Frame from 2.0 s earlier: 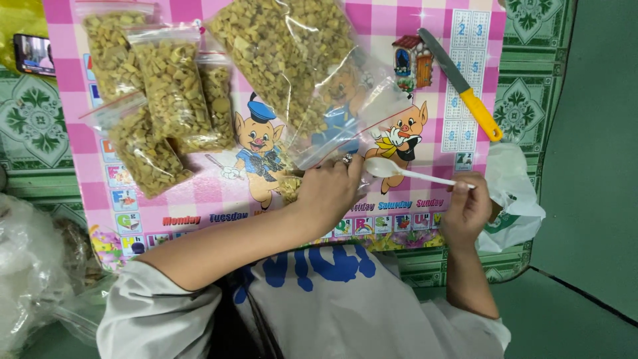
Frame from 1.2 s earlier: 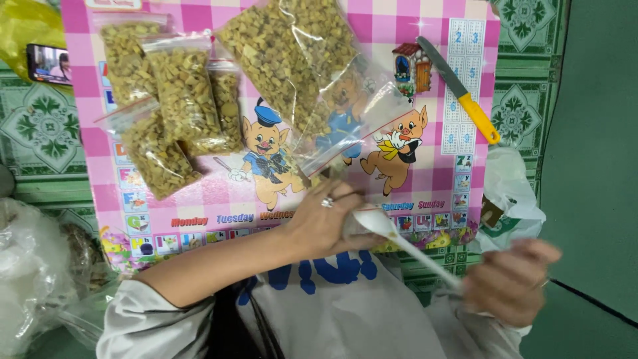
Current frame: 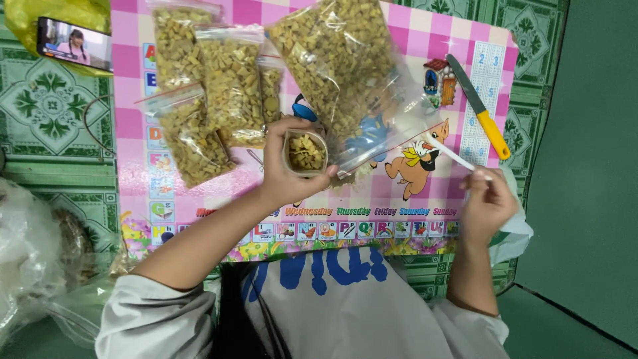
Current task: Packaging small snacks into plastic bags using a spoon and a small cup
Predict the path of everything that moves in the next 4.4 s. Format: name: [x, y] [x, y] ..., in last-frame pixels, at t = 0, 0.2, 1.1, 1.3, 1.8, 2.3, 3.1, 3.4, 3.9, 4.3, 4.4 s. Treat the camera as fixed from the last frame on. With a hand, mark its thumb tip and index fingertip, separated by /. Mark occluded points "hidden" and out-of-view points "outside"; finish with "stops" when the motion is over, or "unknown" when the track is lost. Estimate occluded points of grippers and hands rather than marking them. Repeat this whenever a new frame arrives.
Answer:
white plastic spoon: [444, 151] [399, 141] [381, 145] [364, 152] [367, 141] [386, 139] [407, 140] [417, 144] [416, 141] [408, 147] [408, 146]
small open zip bag of snacks: [306, 153] [301, 152] [303, 146] [308, 150] [306, 154] [300, 153] [365, 214] [365, 208] stops
left hand: [333, 164]/[303, 122] [330, 160]/[296, 124] [335, 156]/[313, 124] [337, 163]/[321, 131] [332, 172]/[322, 131] [326, 170]/[314, 129] [373, 245]/[366, 196] [370, 232]/[366, 183] [370, 231]/[363, 183] [369, 231]/[361, 188] [369, 232]/[361, 188]
right hand: [478, 169]/[471, 170] [425, 159]/[419, 156] [416, 171]/[402, 162] [399, 175]/[386, 166] [407, 155]/[395, 155] [433, 154]/[420, 148] [460, 152]/[447, 148] [466, 152]/[453, 150] [467, 151]/[452, 149] [459, 152]/[443, 151] [458, 150]/[443, 149]

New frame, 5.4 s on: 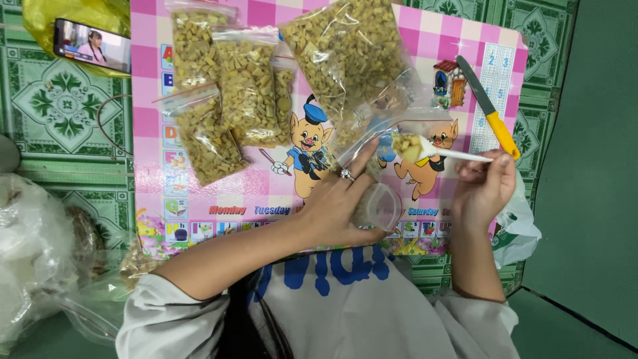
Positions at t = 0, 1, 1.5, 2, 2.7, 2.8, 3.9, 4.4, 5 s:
white plastic spoon: [444, 153] [404, 230] [474, 246] [430, 166] [423, 141] [408, 141] [392, 97] [391, 126] [408, 135]
small open zip bag of snacks: [377, 205] [373, 212] [364, 233] [274, 158] [305, 149] [314, 150] [304, 138] [314, 138] [317, 143]
left hand: [391, 231]/[377, 185] [384, 234]/[370, 194] [380, 248]/[363, 208] [315, 176]/[266, 131] [339, 165]/[299, 127] [342, 164]/[302, 129] [337, 149]/[307, 117] [346, 155]/[324, 129] [351, 161]/[324, 134]
right hand: [513, 158]/[494, 158] [441, 277]/[442, 277] [563, 255]/[556, 254] [501, 171]/[486, 174] [456, 170]/[448, 159] [447, 172]/[435, 162] [406, 138]/[400, 140] [418, 160]/[414, 154] [437, 166]/[434, 155]

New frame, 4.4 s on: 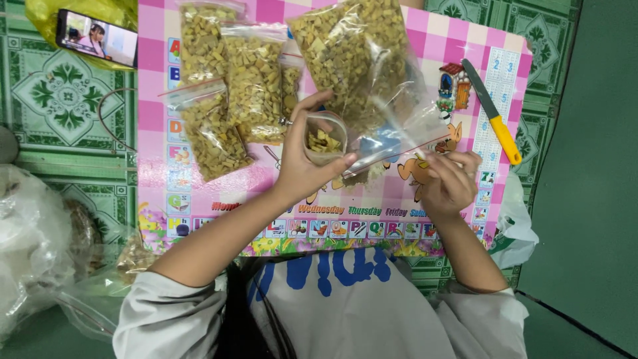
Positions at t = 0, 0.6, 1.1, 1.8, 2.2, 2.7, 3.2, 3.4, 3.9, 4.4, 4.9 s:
white plastic spoon: [399, 128] [415, 137] [419, 132] [384, 138] [395, 138] [414, 130] [415, 128] [390, 135] [391, 138] [415, 144] [430, 151]
small open zip bag of snacks: [325, 138] [328, 142] [329, 145] [329, 143] [334, 160] [378, 221] [337, 161] [335, 151] [331, 150] [373, 226] [379, 222]
left hand: [357, 155]/[335, 128] [361, 161]/[334, 133] [359, 167]/[339, 141] [358, 158]/[343, 122] [368, 175]/[351, 140] [388, 256]/[383, 208] [369, 175]/[348, 145] [361, 159]/[339, 142] [355, 162]/[339, 145] [387, 255]/[375, 212] [395, 256]/[397, 202]
right hand: [425, 162]/[421, 156] [444, 168]/[441, 158] [454, 165]/[449, 153] [417, 161]/[408, 154] [435, 154]/[426, 148] [446, 157]/[437, 147] [447, 155]/[438, 145] [429, 154]/[418, 148] [428, 151]/[421, 151] [454, 158]/[442, 152] [485, 165]/[470, 161]

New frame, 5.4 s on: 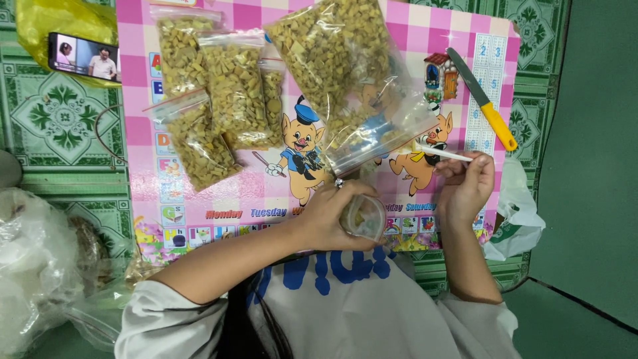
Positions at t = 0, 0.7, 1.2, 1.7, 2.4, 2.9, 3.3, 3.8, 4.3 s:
white plastic spoon: [433, 152] [449, 176] [438, 202] [399, 220] [411, 237] [440, 168] [379, 153] [395, 128] [366, 151]
small open zip bag of snacks: [363, 215] [360, 217] [360, 213] [362, 211] [351, 213] [292, 167] [307, 167] [310, 163] [313, 162]
left hand: [383, 239]/[377, 191] [377, 234]/[370, 194] [375, 233]/[365, 190] [376, 231]/[365, 187] [376, 227]/[359, 190] [326, 169]/[279, 138] [338, 166]/[301, 140] [341, 163]/[306, 138] [341, 163]/[308, 140]
right hand: [490, 159]/[473, 156] [520, 179]/[501, 179] [526, 186]/[503, 191] [452, 238]/[450, 239] [481, 284]/[477, 271] [518, 169]/[502, 169] [425, 165]/[417, 171] [428, 165]/[423, 156] [404, 168]/[390, 161]

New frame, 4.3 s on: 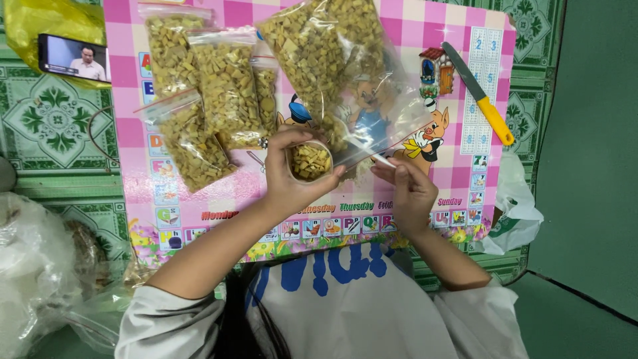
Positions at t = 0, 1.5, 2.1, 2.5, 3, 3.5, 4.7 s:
white plastic spoon: [365, 149] [432, 154] [441, 178] [438, 205] [397, 210] [466, 214] [369, 136]
small open zip bag of snacks: [311, 162] [343, 202] [344, 199] [351, 201] [356, 203] [343, 198] [297, 163]
left hand: [339, 162]/[306, 139] [366, 205]/[350, 185] [368, 206]/[351, 178] [369, 217]/[356, 175] [372, 221]/[360, 174] [363, 210]/[346, 172] [327, 163]/[291, 138]
right hand: [403, 166]/[389, 158] [487, 164]/[469, 160] [513, 184]/[494, 181] [526, 198]/[504, 198] [448, 237]/[449, 232] [529, 253]/[551, 240] [397, 165]/[394, 162]

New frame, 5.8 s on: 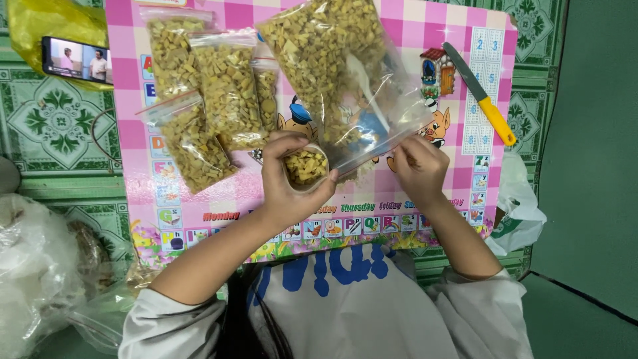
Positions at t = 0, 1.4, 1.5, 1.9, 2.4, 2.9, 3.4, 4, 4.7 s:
white plastic spoon: [371, 98] [399, 156] [404, 148] [407, 150] [373, 158] [358, 160] [346, 156] [381, 149] [396, 144]
small open zip bag of snacks: [305, 168] [308, 166] [308, 166] [310, 166] [311, 167] [308, 161] [303, 153] [308, 158] [371, 219]
left hand: [335, 166]/[301, 143] [335, 163]/[306, 142] [336, 163]/[306, 143] [336, 163]/[307, 144] [338, 166]/[309, 144] [335, 162]/[307, 138] [333, 157]/[300, 131] [335, 161]/[306, 134] [376, 240]/[388, 200]
right hand: [398, 136]/[391, 145] [451, 179]/[443, 183] [446, 173]/[437, 176] [436, 185]/[433, 189] [392, 193]/[393, 191] [376, 188]/[374, 186] [372, 182]/[368, 177] [413, 168]/[410, 161] [436, 158]/[431, 154]

